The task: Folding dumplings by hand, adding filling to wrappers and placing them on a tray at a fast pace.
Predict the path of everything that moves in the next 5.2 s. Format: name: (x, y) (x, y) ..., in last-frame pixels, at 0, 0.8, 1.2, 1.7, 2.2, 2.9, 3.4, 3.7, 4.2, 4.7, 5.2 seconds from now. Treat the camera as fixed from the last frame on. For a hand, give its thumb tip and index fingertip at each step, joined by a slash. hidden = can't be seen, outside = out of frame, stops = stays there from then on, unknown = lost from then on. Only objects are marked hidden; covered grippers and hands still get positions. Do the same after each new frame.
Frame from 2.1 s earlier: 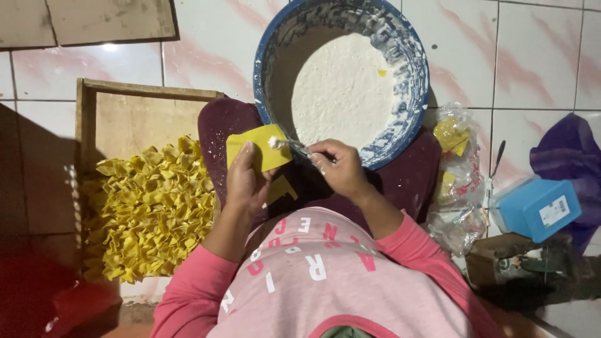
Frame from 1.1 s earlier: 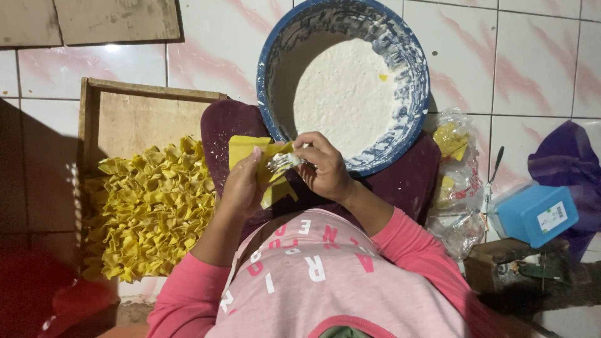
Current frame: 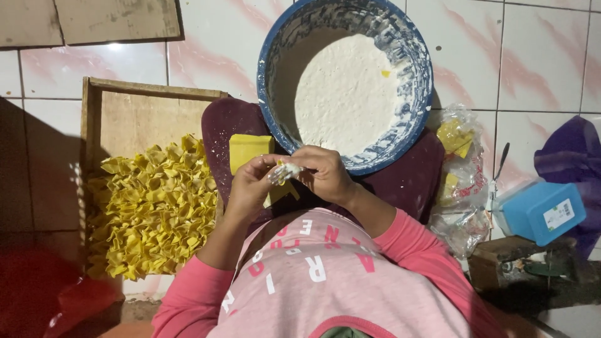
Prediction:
metal fork: (293, 169) (311, 155) (306, 157) (292, 157) (311, 142) (321, 136) (338, 142) (336, 141) (338, 144) (335, 152) (304, 146)
yellow dumpling wrapper: (281, 171) (287, 167) (288, 164) (288, 166) (227, 154) (179, 140) hidden hidden hidden hidden hidden
yellow dumpling wrapper: (250, 150) (250, 150) (250, 150) (250, 150) (250, 150) (250, 150) (250, 150) (252, 153) (229, 148) (250, 152) (277, 151)
left hand: (286, 168)/(286, 157) (278, 174)/(281, 162) (286, 171)/(282, 153) (293, 172)/(293, 159) (225, 153)/(224, 149) (180, 142)/(176, 143) (267, 175)/(261, 164) (262, 171)/(261, 172) (206, 149)/(213, 149) (231, 151)/(237, 155) (259, 142)/(272, 145)
right hand: (281, 171)/(282, 166) (302, 161)/(299, 159) (291, 171)/(294, 162) (292, 162)/(294, 159) (308, 150)/(303, 147) (313, 145)/(311, 144) (349, 145)/(342, 143) (344, 145)/(340, 146) (352, 152)/(347, 156) (342, 153)/(337, 155) (313, 156)/(309, 149)

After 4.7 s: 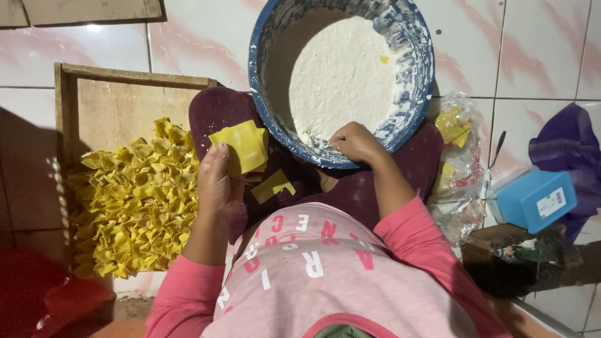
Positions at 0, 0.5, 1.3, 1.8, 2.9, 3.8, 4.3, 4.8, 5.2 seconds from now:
metal fork: (329, 143) (297, 138) (291, 162) (296, 155) (298, 147) (302, 144) (295, 136) (313, 128) (308, 126)
yellow dumpling wrapper: (239, 146) (268, 144) (270, 152) (274, 164) (283, 161) (293, 148) (264, 146) (138, 126) (153, 127)
left hand: (219, 145)/(225, 149) (249, 134)/(263, 138) (244, 137)/(259, 159) (263, 145)/(281, 136) (278, 156)/(281, 148) (289, 155)/(288, 137) (266, 146)/(266, 137) (141, 124)/(132, 127) (152, 127)/(136, 122)
right hand: (336, 144)/(330, 145) (306, 148)/(301, 142) (287, 159)/(284, 153) (288, 157)/(286, 155) (293, 151)/(292, 146) (296, 148)/(297, 144) (292, 148)/(291, 142) (303, 137)/(303, 135) (308, 136)/(308, 130)

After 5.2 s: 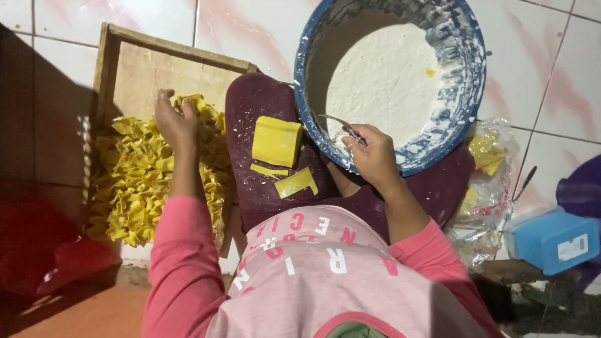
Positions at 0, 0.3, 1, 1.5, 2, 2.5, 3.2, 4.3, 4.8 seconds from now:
metal fork: (346, 127) (348, 131) (352, 136) (344, 137) (323, 130) (327, 128) (331, 140) (325, 150) (350, 133)
yellow dumpling wrapper: (276, 141) (276, 141) (285, 133) (278, 120) (311, 129) (284, 114) (331, 148) (328, 154) (329, 148)
left hand: (186, 101)/(172, 93) (283, 157)/(281, 148) (272, 138)/(274, 142) (234, 116)/(252, 134) (284, 112)/(290, 133) (250, 104)/(265, 125) (315, 136)/(330, 141) (319, 153)/(318, 140) (314, 147)/(314, 138)
right hand: (343, 137)/(344, 131) (359, 137)/(353, 130) (368, 148)/(361, 150) (353, 141)/(347, 139) (333, 140)/(329, 132) (338, 139)/(334, 134) (316, 148)/(324, 131) (324, 145)/(321, 146) (337, 141)/(334, 143)

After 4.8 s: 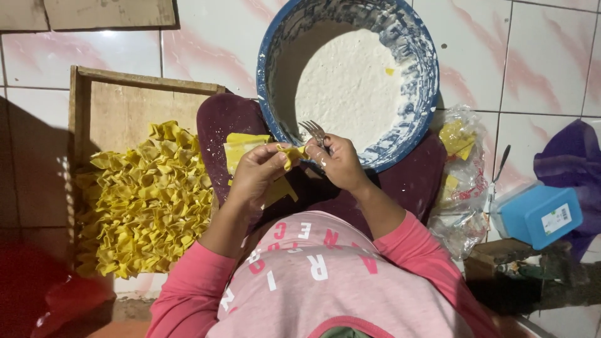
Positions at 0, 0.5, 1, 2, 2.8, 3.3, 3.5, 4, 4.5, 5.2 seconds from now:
metal fork: (318, 137) (311, 141) (305, 143) (328, 130) (331, 137) (337, 145) (333, 149) (331, 147) (329, 151) (298, 146)
yellow dumpling wrapper: (294, 154) (300, 145) (268, 152) (144, 141) hidden hidden hidden hidden hidden hidden
yellow dumpling wrapper: (243, 152) (243, 152) (243, 152) (243, 152) (253, 149) (233, 139) (242, 139) (253, 141) (261, 140) (282, 145)
left hand: (287, 155)/(287, 147) (292, 156)/(295, 138) (273, 157)/(271, 147) (149, 146)/(141, 147) (263, 167)/(262, 168) (200, 149)/(203, 147) (209, 138)/(213, 141) (224, 143)/(230, 151) (230, 141)/(238, 146) (252, 140)/(266, 137)
right hand: (308, 147)/(305, 149) (300, 150)/(304, 142) (304, 148)/(298, 145) (319, 137)/(320, 137) (344, 143)/(340, 144) (351, 151)/(347, 154) (347, 156)/(344, 157) (343, 149)/(340, 151) (339, 152)/(333, 154) (309, 153)/(303, 144)

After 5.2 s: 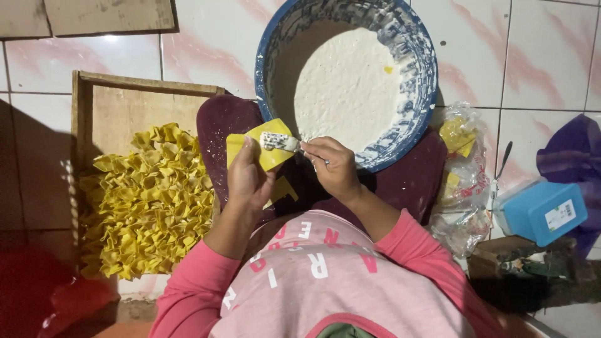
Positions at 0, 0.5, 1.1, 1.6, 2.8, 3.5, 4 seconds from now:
metal fork: (294, 146) (304, 151) (301, 166) (315, 155) (327, 140) (309, 149) (309, 146)
yellow dumpling wrapper: (273, 144) (265, 145) (288, 167) (293, 159) (295, 157) (297, 159) (240, 152)
left hand: (248, 140)/(262, 137) (239, 133)/(267, 131) (283, 150)/(300, 148) (290, 155)/(296, 144) (289, 159)/(289, 150) (293, 165)/(294, 148) (248, 161)/(244, 149)
right hand: (305, 152)/(299, 143) (296, 157)/(298, 143) (292, 165)/(292, 154) (304, 152)/(300, 151) (311, 148)/(308, 146) (298, 152)/(305, 149) (300, 151)/(302, 145)

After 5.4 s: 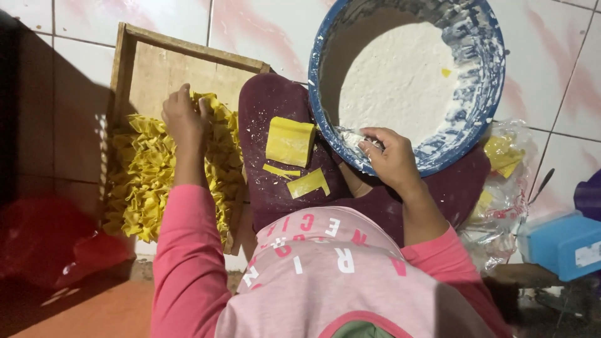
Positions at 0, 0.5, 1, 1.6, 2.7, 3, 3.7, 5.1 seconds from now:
metal fork: (362, 137) (361, 136) (365, 135) (360, 138) (385, 143) (385, 150) (382, 146) (383, 157)
yellow dumpling wrapper: (289, 142) (289, 142) (289, 142) (289, 142) (289, 142) (331, 153) (334, 134) (332, 132)
left hand: (202, 103)/(188, 88) (197, 116)/(195, 118) (235, 148)/(233, 136) (240, 184)/(242, 162) (324, 181)/(329, 173) (327, 180)/(330, 174) (300, 138)/(308, 142) (302, 139)/(307, 147)
right hand: (360, 144)/(361, 132) (362, 143)/(360, 131) (375, 142)/(370, 135) (369, 148)/(365, 138) (398, 153)/(392, 147) (398, 155)/(393, 149) (399, 152)/(388, 151) (389, 161)/(384, 164)

